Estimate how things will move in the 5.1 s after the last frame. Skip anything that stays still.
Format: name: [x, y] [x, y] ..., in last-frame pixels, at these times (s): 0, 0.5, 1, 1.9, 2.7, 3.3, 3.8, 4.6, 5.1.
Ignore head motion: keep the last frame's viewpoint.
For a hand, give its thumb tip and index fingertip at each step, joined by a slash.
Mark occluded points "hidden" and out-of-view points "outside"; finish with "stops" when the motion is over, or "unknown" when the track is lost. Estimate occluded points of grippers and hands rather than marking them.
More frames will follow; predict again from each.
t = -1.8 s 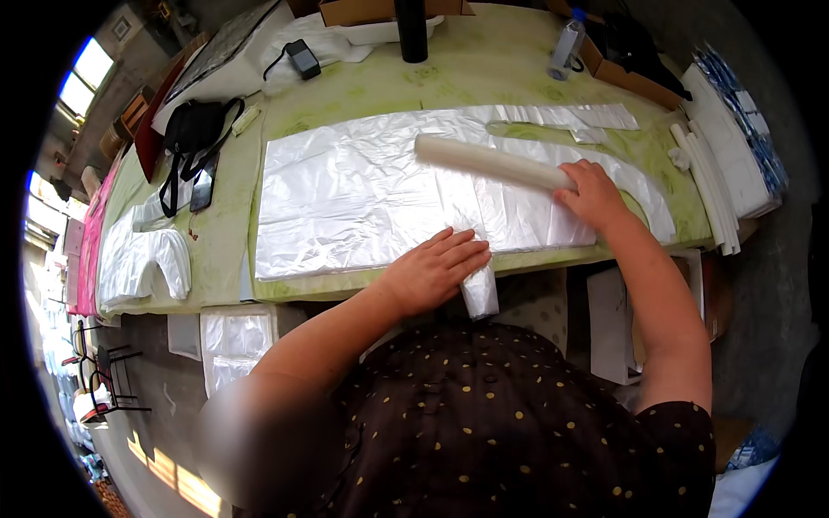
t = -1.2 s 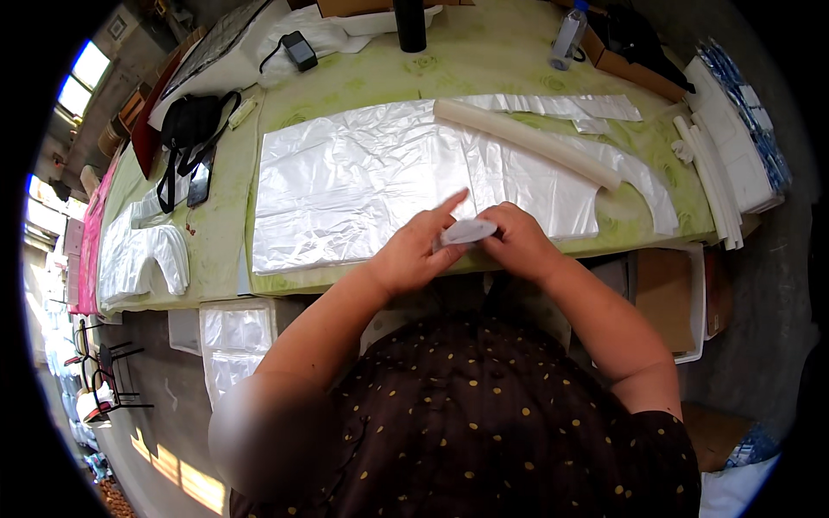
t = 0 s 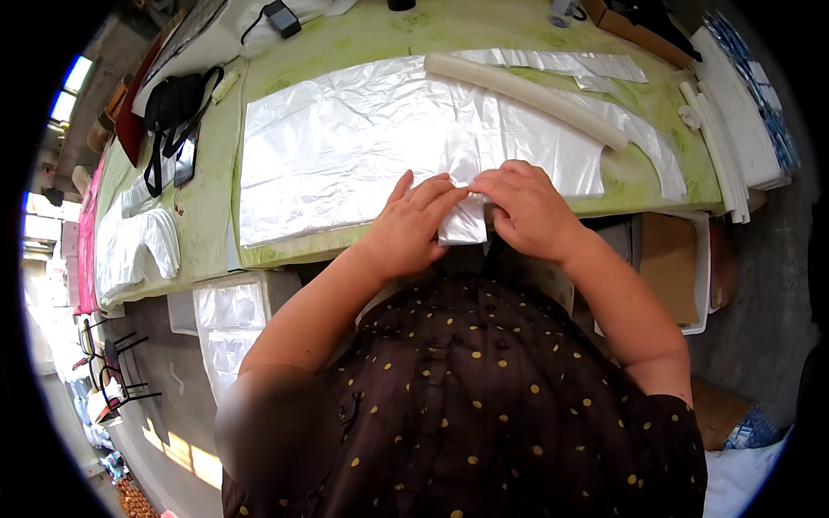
thin white plastic apron: [462, 194] [459, 164] [455, 158] [462, 157] [465, 156] [464, 156] [471, 165] [463, 269] [466, 256]
left hand: [441, 242]/[464, 192] [440, 180]/[427, 146] [435, 181]/[426, 130] [443, 177]/[436, 138] [442, 162]/[438, 127] [441, 159]/[443, 122] [462, 184]/[468, 147] [453, 248]/[454, 246] [449, 264]/[442, 252]
right hand: [500, 211]/[482, 190] [478, 180]/[489, 181] [476, 177]/[486, 180] [474, 178]/[486, 160] [480, 170]/[490, 172] [480, 171]/[489, 166] [480, 170]/[482, 146] [470, 250]/[473, 243] [481, 241]/[485, 236]

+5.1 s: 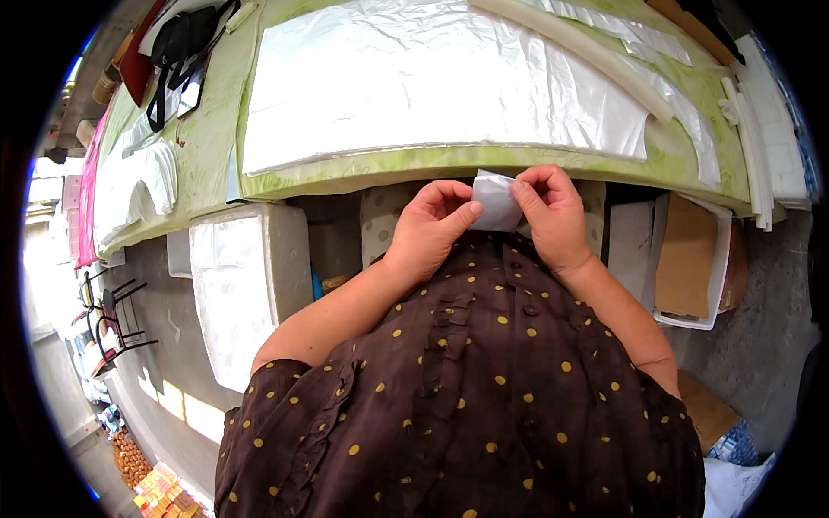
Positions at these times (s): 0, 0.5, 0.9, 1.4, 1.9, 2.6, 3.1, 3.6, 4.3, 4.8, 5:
white plastic tube: [583, 47] [583, 47] [583, 47] [583, 47] [583, 47] [583, 47] [583, 47] [583, 47] [583, 47] [583, 55] [580, 74]
thin white plastic apron: [495, 202] [491, 203] [486, 204] [478, 210] [479, 206] [480, 208] [223, 224] [229, 240] hidden hidden hidden
left hand: [476, 207]/[469, 194] [477, 205]/[470, 189] [465, 194]/[459, 172] [460, 186]/[470, 185] [460, 191]/[456, 177] [460, 223]/[462, 207] [207, 234]/[211, 224] [214, 246]/[215, 240] [219, 233]/[218, 224] [493, 110]/[497, 82] [579, 119]/[588, 81]
right hand: [514, 185]/[519, 182] [511, 189]/[514, 186] [508, 191]/[512, 188] [501, 200]/[507, 184] [503, 194]/[508, 185] [500, 188]/[505, 179] [489, 198]/[491, 190] [490, 206]/[491, 198] [595, 148]/[599, 137] [640, 128]/[637, 93] [611, 159]/[617, 122]

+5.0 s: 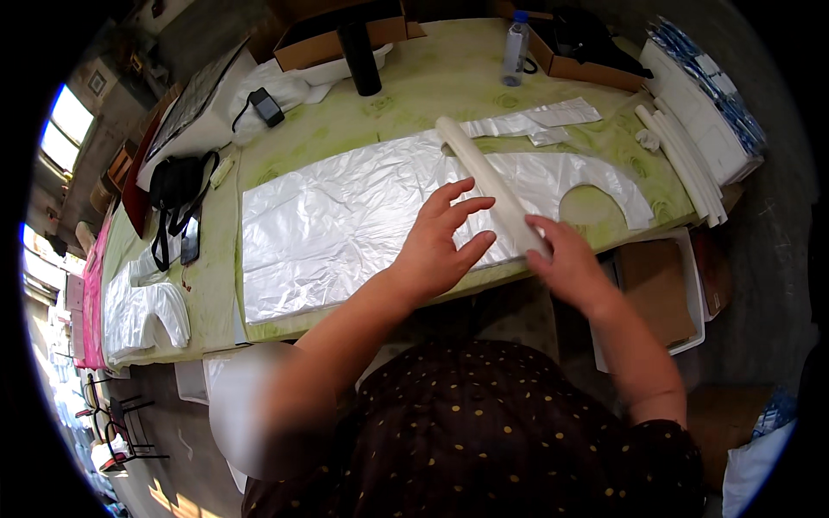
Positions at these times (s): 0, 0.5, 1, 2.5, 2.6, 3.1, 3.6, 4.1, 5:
white plastic tube: [492, 189] [466, 225] [465, 225] [458, 223] [455, 223] [445, 225] [407, 239] [402, 243] [409, 238]
thin white plastic apron: [408, 211] [408, 211] [418, 219] [406, 221] [395, 223] [399, 222] [386, 232] [394, 224] [400, 217]
left hand: [488, 240]/[489, 203] [500, 244]/[503, 212] [523, 205]/[514, 199] [406, 176]/[403, 158] [425, 192]/[416, 172] [428, 189]/[425, 158] [410, 228]/[410, 212] [407, 236]/[409, 219] [402, 217]/[401, 202]
right hand: [533, 255]/[532, 219] [514, 270]/[528, 237] [555, 263]/[556, 241] [496, 285]/[490, 278] [494, 290]/[487, 281] [465, 292]/[457, 282] [457, 238]/[455, 211] [505, 138]/[525, 126] [413, 221]/[401, 184]

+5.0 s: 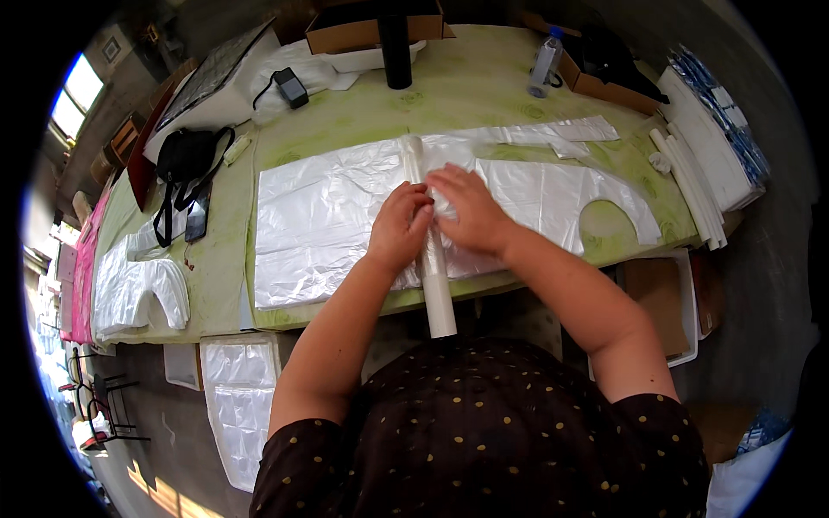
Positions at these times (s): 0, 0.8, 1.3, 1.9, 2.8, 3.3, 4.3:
white plastic tube: [429, 236] [368, 239] [279, 250] [263, 233] [454, 251] [463, 256] [543, 260]
thin white plastic apron: [414, 214] [364, 214] [278, 222] [257, 210] [446, 237] stops
left hand: [427, 213]/[427, 199] [398, 280]/[399, 250] [310, 254]/[274, 221] [260, 211]/[264, 209] [417, 182]/[401, 151] [401, 167]/[400, 171] [452, 316]/[468, 251]
right hand: [439, 219]/[430, 181] [443, 328]/[432, 324] [455, 333]/[444, 328] [467, 323]/[458, 310] [489, 329]/[478, 276] [498, 334]/[497, 272] [591, 329]/[594, 300]

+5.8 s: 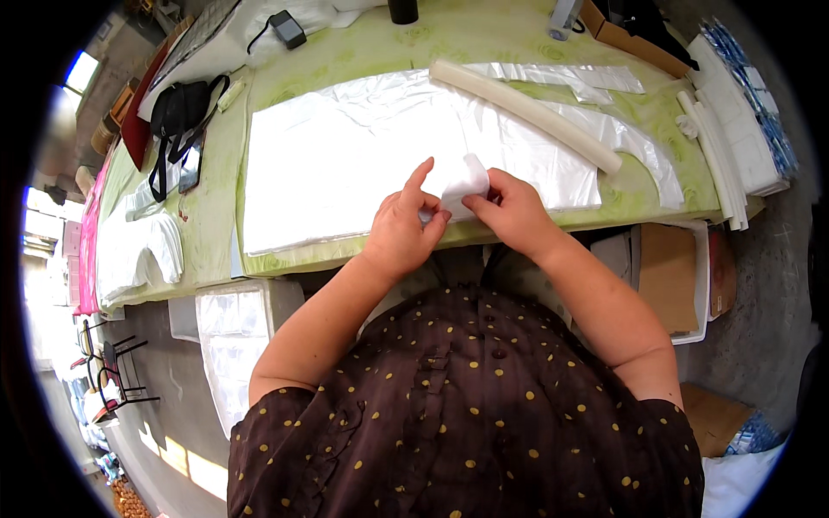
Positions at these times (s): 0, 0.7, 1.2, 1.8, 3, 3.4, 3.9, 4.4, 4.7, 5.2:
thin white plastic apron: [464, 185] [465, 163] [466, 204] [472, 199] [463, 204] [459, 280] [460, 276] [244, 289] [245, 307] hidden
left hand: [444, 219]/[430, 164] [477, 218]/[473, 153] [461, 250]/[472, 187] [445, 206]/[448, 168] [450, 259]/[455, 256] [452, 261]/[454, 257] [445, 286]/[444, 275] [233, 301]/[235, 294] [242, 312]/[240, 300] [252, 306]/[254, 292]
right hand: [470, 205]/[474, 198] [460, 165]/[466, 162] [479, 227]/[480, 204] [498, 213]/[489, 191] [484, 210]/[477, 183] [466, 266]/[472, 245] [471, 258]/[473, 245] [468, 267]/[466, 257] [464, 272]/[460, 262] [549, 205]/[552, 188]

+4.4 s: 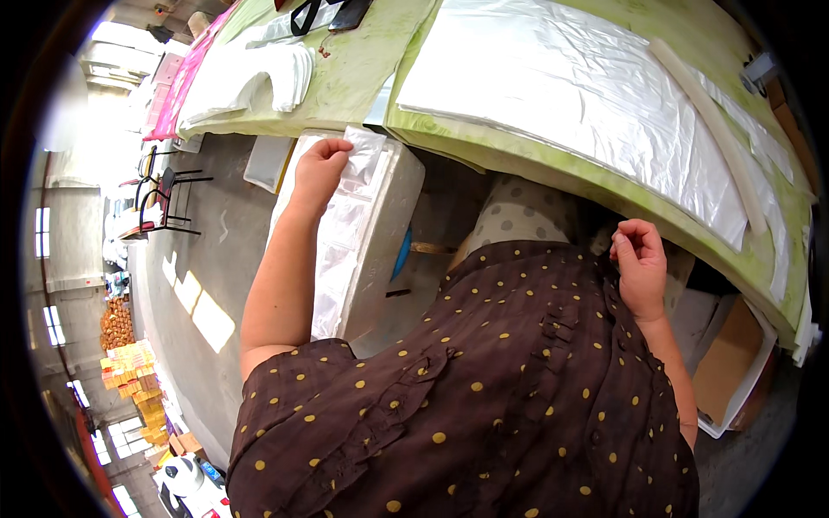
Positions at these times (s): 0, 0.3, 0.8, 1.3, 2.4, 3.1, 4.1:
white plastic tube: [719, 129] [719, 129] [719, 129] [698, 153] [700, 165] [700, 165] [683, 151]
thin white plastic apron: [364, 146] [354, 166] hidden hidden hidden hidden hidden
thin white plastic apron: [589, 91] [589, 91] [589, 91] [589, 91] [617, 122] [606, 107] [594, 112]
left hand: [345, 154]/[350, 148] [349, 169]/[352, 156] [366, 166]/[377, 153] [622, 157]/[641, 138] [726, 173]/[717, 165] [657, 56]/[646, 37] [639, 160]/[650, 123]
right hand: [616, 235]/[619, 225] [610, 238]/[611, 227] [711, 223]/[723, 209] [689, 240]/[707, 210] [733, 244]/[739, 224] [743, 214]/[768, 194] [664, 208]/[671, 184]

